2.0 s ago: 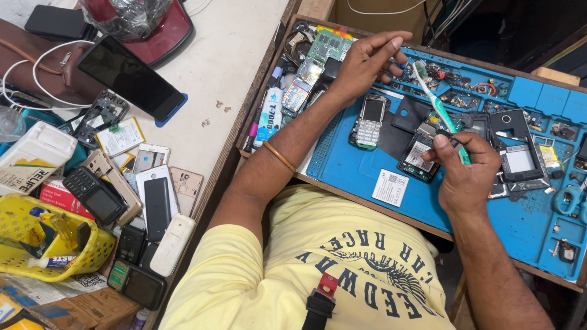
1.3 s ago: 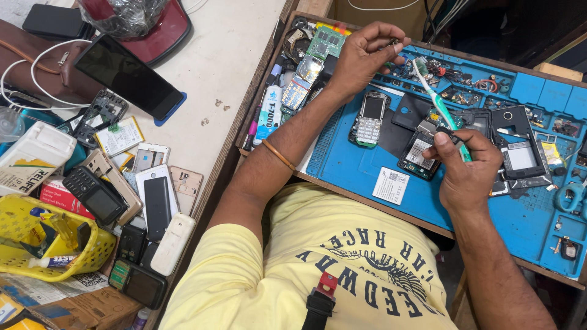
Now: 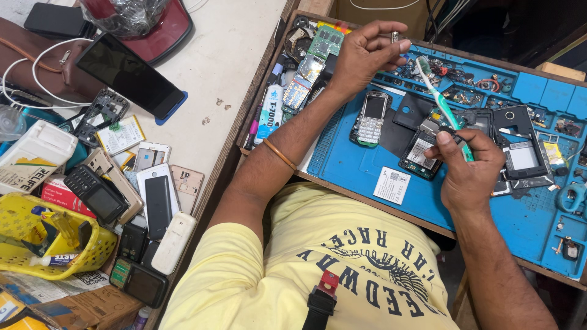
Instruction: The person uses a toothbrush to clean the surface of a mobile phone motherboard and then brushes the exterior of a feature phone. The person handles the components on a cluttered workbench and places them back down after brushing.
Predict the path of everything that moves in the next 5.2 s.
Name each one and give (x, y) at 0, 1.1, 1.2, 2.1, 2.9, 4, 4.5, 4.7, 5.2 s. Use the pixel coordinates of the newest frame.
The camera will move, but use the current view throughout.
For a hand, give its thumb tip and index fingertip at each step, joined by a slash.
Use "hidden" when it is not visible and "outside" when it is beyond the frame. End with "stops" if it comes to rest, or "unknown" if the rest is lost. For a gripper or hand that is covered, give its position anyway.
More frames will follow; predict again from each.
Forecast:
green and white toothbrush: (443, 106) (450, 104) (447, 102) (451, 97) (435, 109) (477, 98) (467, 98) (461, 100) (467, 104)
silver and green keypad phone: (371, 117) (371, 117) (371, 117) (371, 117) (371, 117) (394, 122) (393, 116) (394, 105) (423, 136)
small metal phone component: (395, 37) hidden hidden hidden (389, 98) stops
black motherboard cover piece: (449, 134) (443, 126) (439, 126) (407, 75) stops
left hand: (401, 47)/(404, 29) (420, 133)/(415, 106) (421, 135)/(424, 103) (400, 94)/(388, 57) (467, 137)/(478, 118) (405, 141)/(397, 111) (385, 136)/(396, 98) (391, 121)/(391, 90) (402, 152)/(409, 124)
right hand: (443, 135)/(442, 139) (459, 129)/(452, 137) (454, 129)/(448, 137) (460, 129)/(450, 138) (378, 178)/(411, 147) (437, 150)/(459, 126) (433, 150)/(451, 126) (431, 148)/(449, 126) (448, 139)/(452, 125)

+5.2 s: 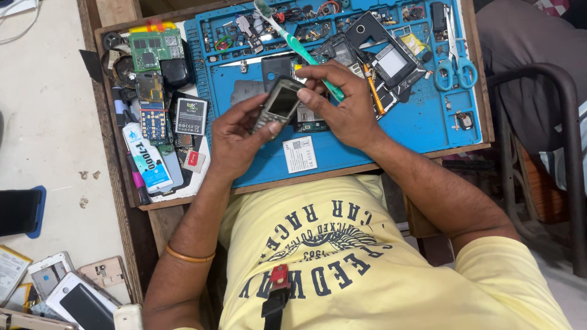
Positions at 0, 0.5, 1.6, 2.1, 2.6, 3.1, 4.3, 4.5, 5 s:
green and white toothbrush: (299, 50) (292, 56) (289, 57) (285, 58) (265, 69) (275, 59) (291, 93) stops
silver and green keypad phone: (279, 106) (271, 111) (252, 124) (244, 128) (230, 121) (247, 120) (233, 109) stops
left hand: (275, 125)/(266, 93) (273, 121)/(273, 97) (267, 124)/(278, 101) (263, 125)/(275, 108) (285, 137)/(266, 113) (264, 122)/(256, 83) (253, 112)/(246, 79) stops
right hand: (303, 96)/(300, 77) (308, 82)/(299, 80) (304, 85)/(299, 85) (300, 85)/(298, 87) (297, 100)/(293, 105) (298, 88)/(295, 90) (289, 109)/(283, 102) stops

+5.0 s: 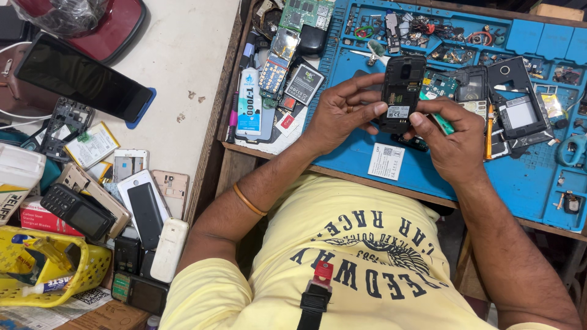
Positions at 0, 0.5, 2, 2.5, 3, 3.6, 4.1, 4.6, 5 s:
green and white toothbrush: (424, 99) (406, 82) (415, 76) (420, 70) (428, 97) (429, 97) (429, 97) (411, 77) (414, 73)
silver and green keypad phone: (400, 95) (388, 96) (399, 115) (403, 114) (403, 100) (404, 99) (402, 96) (392, 119) (395, 127)
left hand: (379, 108)/(384, 75) (386, 118)/(396, 82) (387, 117)/(400, 94) (390, 122)/(402, 93) (385, 117)/(393, 86) (387, 120)/(393, 88) (385, 116)/(393, 86) (378, 107)/(391, 87) (384, 116)/(396, 98)
right hand: (415, 118)/(411, 109) (395, 127)/(402, 109) (416, 115)/(417, 107) (419, 113)/(420, 106) (405, 121)/(410, 107) (408, 120)/(412, 109) (408, 120)/(409, 108) (410, 119)/(409, 107) (413, 117)/(414, 107)

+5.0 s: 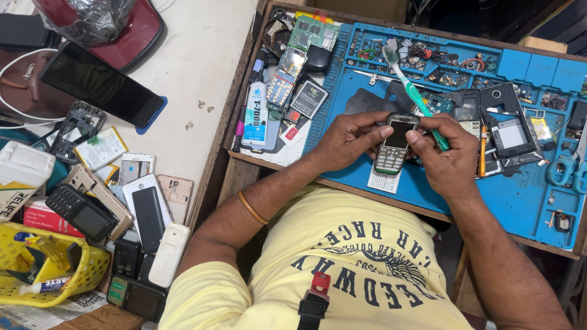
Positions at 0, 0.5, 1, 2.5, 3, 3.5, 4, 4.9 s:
green and white toothbrush: (414, 94) (407, 97) (410, 95) (423, 104) (427, 123) (427, 128) (419, 129) (416, 130)
silver and green keypad phone: (395, 144) (391, 148) (390, 149) (397, 116) (402, 111) (400, 108) (398, 104) (396, 112)
left hand: (385, 133)/(396, 116) (385, 127)/(393, 115) (387, 135)/(393, 123) (384, 127)/(392, 108) (386, 134)/(390, 102) (386, 131)/(389, 98) (384, 128)/(385, 95) (378, 119)/(382, 94)
right hand: (412, 135)/(413, 126) (405, 141)/(408, 130) (407, 136)/(408, 125) (408, 132)/(409, 118) (404, 133)/(406, 121) (402, 135)/(403, 118) (400, 135)/(399, 129) (400, 135)/(397, 136)

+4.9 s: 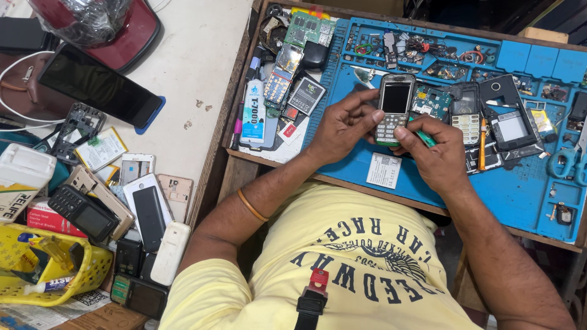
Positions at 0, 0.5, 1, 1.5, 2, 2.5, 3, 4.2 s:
green and white toothbrush: (415, 126) (419, 114) (436, 100) (429, 108) (426, 90) (417, 93) stops
silver and green keypad phone: (394, 109) (397, 115) (375, 91) (377, 93) (399, 129) (394, 136) (389, 145) (389, 149)
left hand: (377, 116)/(381, 91) (380, 121)/(385, 95) (360, 96)/(366, 79) (361, 100)/(368, 82) (383, 133)/(391, 110) (383, 128)/(392, 102) (382, 127)/(391, 118) (386, 132)/(398, 118)
right hand: (399, 131)/(396, 133) (409, 127)/(404, 124) (566, 138)/(464, 157) (559, 141)/(462, 159) (415, 127)/(413, 115) (407, 133)/(406, 121) (403, 138)/(401, 124) (407, 134)/(407, 129)

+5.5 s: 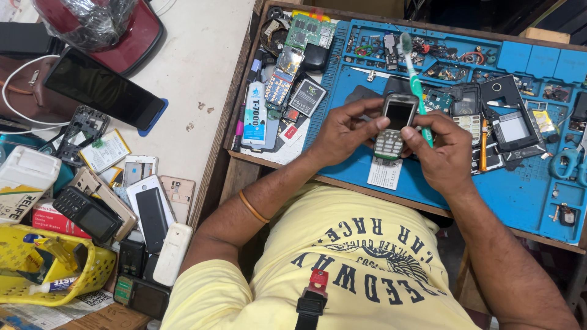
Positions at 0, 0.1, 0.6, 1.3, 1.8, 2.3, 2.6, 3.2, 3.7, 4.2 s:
green and white toothbrush: (416, 88) (424, 83) (413, 108) (412, 118) (417, 111) (418, 115) (423, 110) (416, 106) (413, 101) (410, 92)
silver and green keypad phone: (395, 126) (401, 121) (392, 108) (393, 107) (398, 100) (399, 105) (403, 111) (397, 117) (395, 121) (398, 129)
left hand: (381, 123)/(389, 103) (385, 130)/(395, 107) (379, 121)/(387, 100) (380, 120)/(386, 98) (383, 129)/(389, 105) (382, 132)/(389, 104) (383, 135)/(392, 108) (379, 119)/(391, 103) (379, 123)/(386, 100) (382, 130)/(392, 106)
right hand: (408, 131)/(406, 124) (413, 128)/(410, 121) (400, 137)/(400, 124) (397, 138)/(395, 132) (404, 132)/(402, 127) (405, 133)/(402, 133) (409, 130)/(407, 125) stops

